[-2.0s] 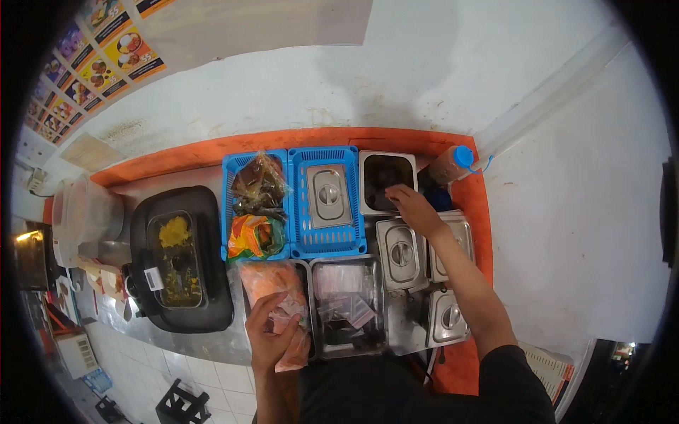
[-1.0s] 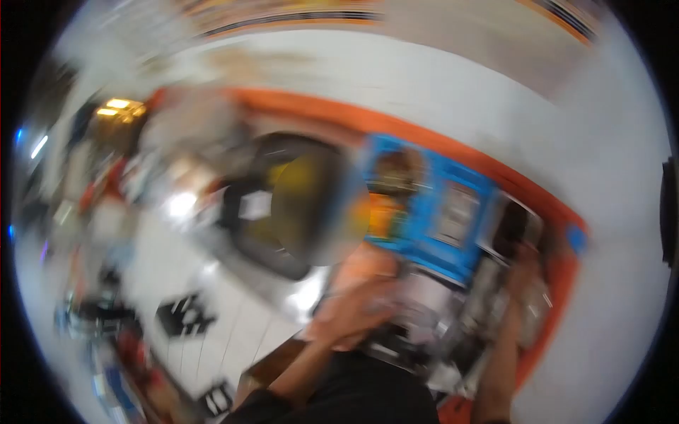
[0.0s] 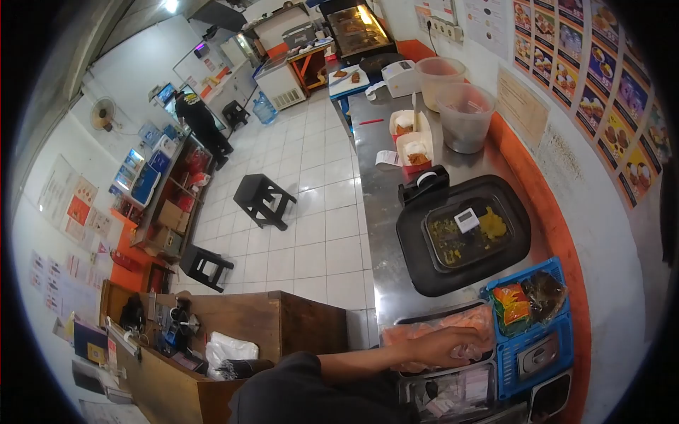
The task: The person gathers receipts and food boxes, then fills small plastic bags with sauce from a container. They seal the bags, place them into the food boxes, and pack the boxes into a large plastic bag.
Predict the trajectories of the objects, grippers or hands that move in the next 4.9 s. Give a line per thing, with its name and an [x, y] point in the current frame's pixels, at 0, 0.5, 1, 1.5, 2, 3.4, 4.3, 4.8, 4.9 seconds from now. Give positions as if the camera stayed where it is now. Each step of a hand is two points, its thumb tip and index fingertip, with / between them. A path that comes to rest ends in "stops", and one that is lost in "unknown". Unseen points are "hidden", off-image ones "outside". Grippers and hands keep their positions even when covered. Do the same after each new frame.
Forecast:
black-handled sauce ladle: [545, 403] [549, 405] [554, 407] [550, 409] [543, 418] [545, 411] [550, 420] outside outside
small clear zip bag: [464, 351] [475, 361] [487, 370] [494, 369] [486, 361] [495, 360] [567, 381] [569, 404] [570, 405]
left hand: [467, 364]/[485, 346] [481, 372]/[494, 356] [485, 375]/[507, 363] [489, 376]/[511, 365] [482, 373]/[502, 358] [492, 369]/[511, 355] [558, 391]/[578, 379] [564, 412]/[584, 399] [563, 415]/[585, 399]
right hand: [541, 413]/[547, 416] [543, 413]/[547, 407] [558, 413]/[557, 408] [555, 416]/[552, 413] [550, 422]/[545, 420] [551, 419]/[549, 418] outside unknown

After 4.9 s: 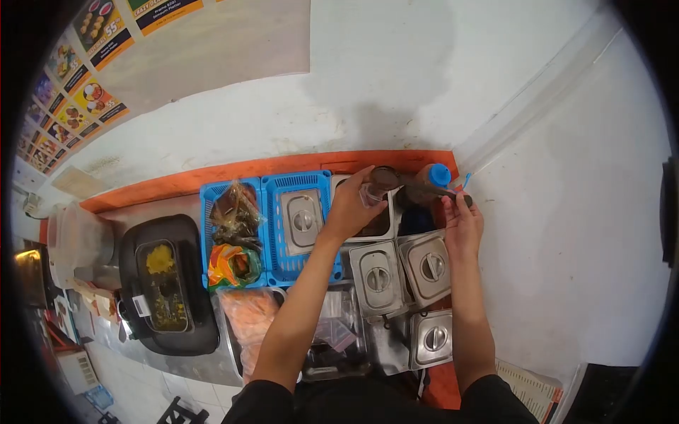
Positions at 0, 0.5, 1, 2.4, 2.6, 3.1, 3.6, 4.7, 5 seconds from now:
black-handled sauce ladle: [419, 185] [430, 188] [436, 191] [436, 191] [432, 193] hidden hidden hidden hidden
small clear zip bag: [371, 194] [372, 191] [374, 188] [376, 186] [369, 189] [355, 235] [336, 377] [109, 423] hidden
left hand: [384, 202]/[374, 167] [387, 200]/[376, 163] [387, 195]/[376, 160] [385, 195]/[372, 159] [378, 199]/[363, 163] [357, 255]/[357, 189] [308, 418]/[280, 395] unknown
right hand: [462, 193]/[458, 191] [474, 191]/[473, 190] [470, 204]/[475, 200] [465, 206]/[469, 203] [463, 208]/[463, 205] [376, 237]/[378, 213] [361, 407]/[362, 397] unknown

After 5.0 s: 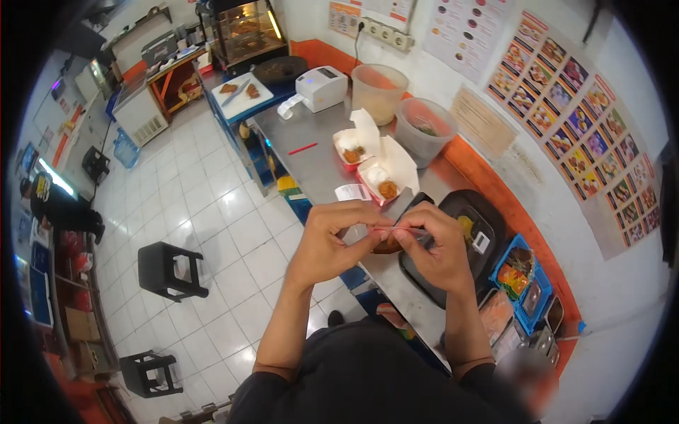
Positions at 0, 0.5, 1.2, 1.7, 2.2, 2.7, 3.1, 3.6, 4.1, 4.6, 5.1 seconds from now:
small clear zip bag: [388, 240] [304, 222] [356, 171] [368, 179] [367, 180] [367, 180] hidden hidden hidden hidden hidden
small clear zip bag: hidden [265, 206] [310, 119] [301, 138] [289, 167] [402, 270] [517, 330] [541, 361] [554, 340] [547, 321] [544, 318]
left hand: [384, 235]/[389, 219] [299, 209]/[299, 194] [333, 128]/[331, 119] [264, 49]/[278, 52] [293, 166]/[304, 143] [395, 292]/[409, 278] [509, 342]/[512, 340] [541, 358]/[545, 357] [553, 348]/[559, 336] [547, 331]/[553, 318] [544, 326]/[549, 315]
right hand: [397, 234]/[402, 229] [307, 203]/[310, 200] [361, 158]/[365, 160] [380, 170]/[383, 168] [295, 196]/[297, 189] [404, 288]/[404, 289] [513, 349]/[510, 350] [541, 364]/[542, 366] [561, 345]/[563, 344] [561, 329]/[563, 329] [556, 322]/[558, 326]

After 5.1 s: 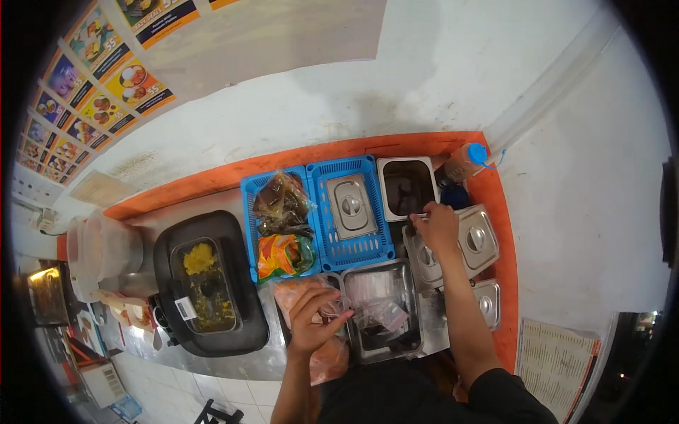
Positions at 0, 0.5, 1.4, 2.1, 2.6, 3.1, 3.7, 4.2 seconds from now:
black-handled sauce ladle: [417, 212] [395, 209] [426, 203] [432, 192] [432, 197] [430, 191] [456, 170] [469, 163]
small clear zip bag: [331, 311] [334, 309] [329, 303] [330, 302] [334, 296] [340, 248] [402, 171] [418, 166]
left hand: [351, 313]/[338, 295] [352, 314]/[340, 296] [347, 311]/[334, 290] [348, 310]/[336, 285] [352, 305]/[338, 278] [352, 262]/[337, 229] [408, 183]/[403, 149] [435, 178]/[421, 141]
right hand: [413, 213]/[427, 207] [384, 219]/[389, 208] [431, 208]/[429, 204] [439, 190]/[435, 186] [443, 191]/[438, 193] [458, 185]/[452, 186] [492, 180]/[486, 177] [510, 168]/[502, 167]

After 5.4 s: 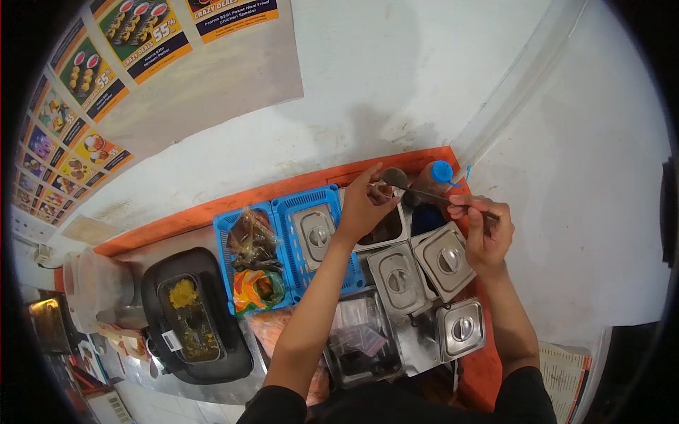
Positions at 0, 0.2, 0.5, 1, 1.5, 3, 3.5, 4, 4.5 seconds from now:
small clear zip bag: [380, 192] [380, 190] [379, 190] [368, 194] [368, 272] hidden outside [109, 397] [98, 356]
left hand: [397, 200]/[382, 164] [396, 197]/[381, 163] [396, 198]/[380, 163] [380, 202]/[364, 168] [357, 309]/[324, 245] unknown
right hand: [471, 210]/[473, 203] [466, 218]/[470, 211] [459, 220]/[464, 214] [466, 206]/[461, 203] [361, 292]/[358, 261] unknown

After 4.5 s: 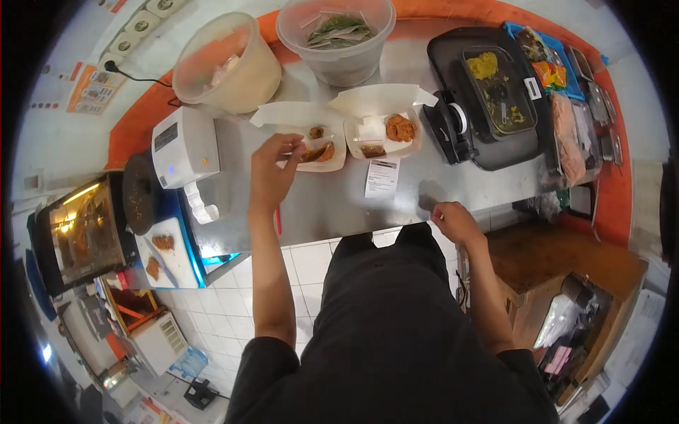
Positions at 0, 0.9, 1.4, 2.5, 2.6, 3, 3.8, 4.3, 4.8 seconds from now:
small clear zip bag: [311, 153] [315, 131] [315, 131] [315, 131] [315, 131] [315, 131] [315, 131] [315, 131] [305, 147]
red pen: [279, 220] [279, 220] [278, 209] [392, 209] [395, 206] [391, 200] [390, 203] [394, 192] [394, 194]
open paper box of rice and chicken: [311, 142] [307, 142] [310, 145] [310, 145] [310, 145] [310, 145] [310, 145] [310, 145] [296, 160]
left hand: [301, 149]/[301, 139] [271, 146]/[269, 146] [270, 173]/[267, 172] [375, 193]/[377, 165] [376, 195]/[376, 165] [377, 195]/[374, 164] [376, 198]/[374, 167] [355, 192]/[352, 172] [271, 182]/[256, 170]
right hand: [435, 215]/[437, 217] [406, 209]/[410, 205] [446, 178]/[447, 177] [386, 204]/[389, 193] [387, 204]/[389, 194] [384, 194]/[382, 189] [384, 197]/[383, 193] [395, 200]/[394, 181] [399, 178]/[396, 164]

